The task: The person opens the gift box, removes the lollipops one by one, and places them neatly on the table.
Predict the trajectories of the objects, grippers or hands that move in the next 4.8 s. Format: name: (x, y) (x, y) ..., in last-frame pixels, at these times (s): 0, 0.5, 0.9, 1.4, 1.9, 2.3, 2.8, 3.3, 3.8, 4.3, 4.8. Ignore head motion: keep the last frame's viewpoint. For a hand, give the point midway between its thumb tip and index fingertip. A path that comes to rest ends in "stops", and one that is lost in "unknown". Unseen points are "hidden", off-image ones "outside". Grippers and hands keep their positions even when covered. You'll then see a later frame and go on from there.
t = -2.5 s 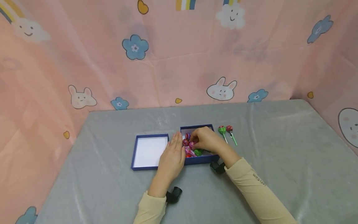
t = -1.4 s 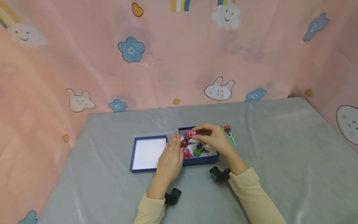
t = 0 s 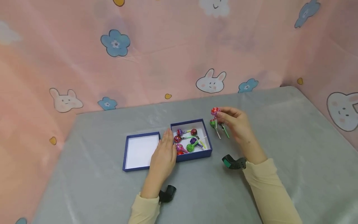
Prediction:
pink lollipop: (215, 113) (233, 113) (234, 118) (234, 120) (234, 122) (233, 122) (232, 123) (233, 123) (232, 123) stops
right hand: (223, 112) (239, 112) (239, 116) (238, 118) (238, 118) (238, 119) (239, 127) stops

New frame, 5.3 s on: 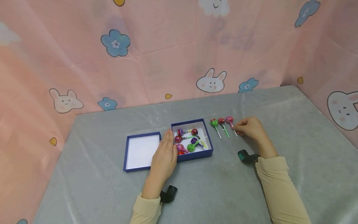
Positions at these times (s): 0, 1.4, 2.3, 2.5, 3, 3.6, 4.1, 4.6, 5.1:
green lollipop: (191, 147) (191, 147) (191, 147) (191, 147) (190, 147) (190, 147) (187, 144) (187, 143) (187, 141)
right hand: (238, 128) (206, 131) (194, 140) (193, 142) (194, 146) (194, 148) (191, 143) (190, 141) (191, 140)

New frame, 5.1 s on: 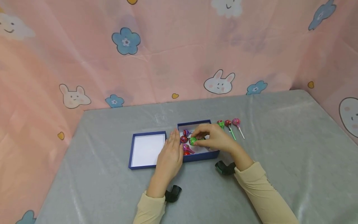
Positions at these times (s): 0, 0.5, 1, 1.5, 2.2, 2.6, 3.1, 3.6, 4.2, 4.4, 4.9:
green lollipop: (193, 141) (193, 139) (194, 137) (196, 133) (202, 128) (209, 123) (220, 116) (231, 112) (242, 110) (245, 110) (248, 115)
right hand: (198, 140) (198, 139) (199, 137) (202, 133) (208, 128) (215, 123) (226, 117) (237, 112) (248, 109) (250, 109) (253, 112)

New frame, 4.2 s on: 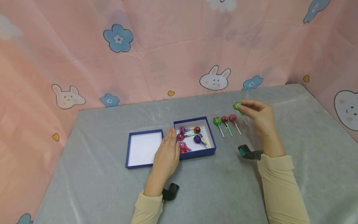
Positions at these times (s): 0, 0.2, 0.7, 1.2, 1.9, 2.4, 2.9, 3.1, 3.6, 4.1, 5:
green lollipop: (238, 106) (241, 107) (244, 111) (244, 117) stops
right hand: (243, 105) (246, 105) (249, 108) (249, 113) (248, 115) (248, 116) (249, 115) (250, 115) (249, 112) (233, 112) (196, 133)

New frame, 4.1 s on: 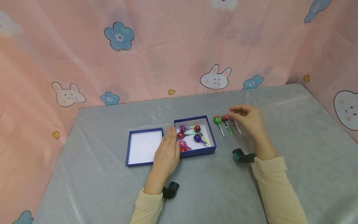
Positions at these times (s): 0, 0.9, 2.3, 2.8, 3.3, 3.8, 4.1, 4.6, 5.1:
pink lollipop: (183, 144) (183, 144) (183, 144) (183, 144) (183, 144) (183, 143) (183, 139) (187, 132) (195, 126)
right hand: (233, 111) (197, 132) (189, 143) (189, 145) (189, 145) (188, 144) (189, 140) (193, 133) (201, 127)

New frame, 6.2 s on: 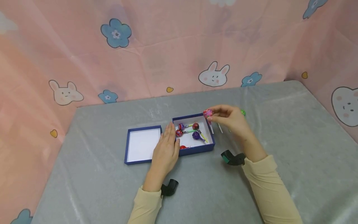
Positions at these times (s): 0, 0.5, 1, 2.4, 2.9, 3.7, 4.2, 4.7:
pink lollipop: (208, 114) (226, 108) (250, 108) (251, 114) stops
right hand: (213, 114) (231, 109) (254, 107) (255, 112) (255, 112) (257, 113) (257, 114) (262, 110)

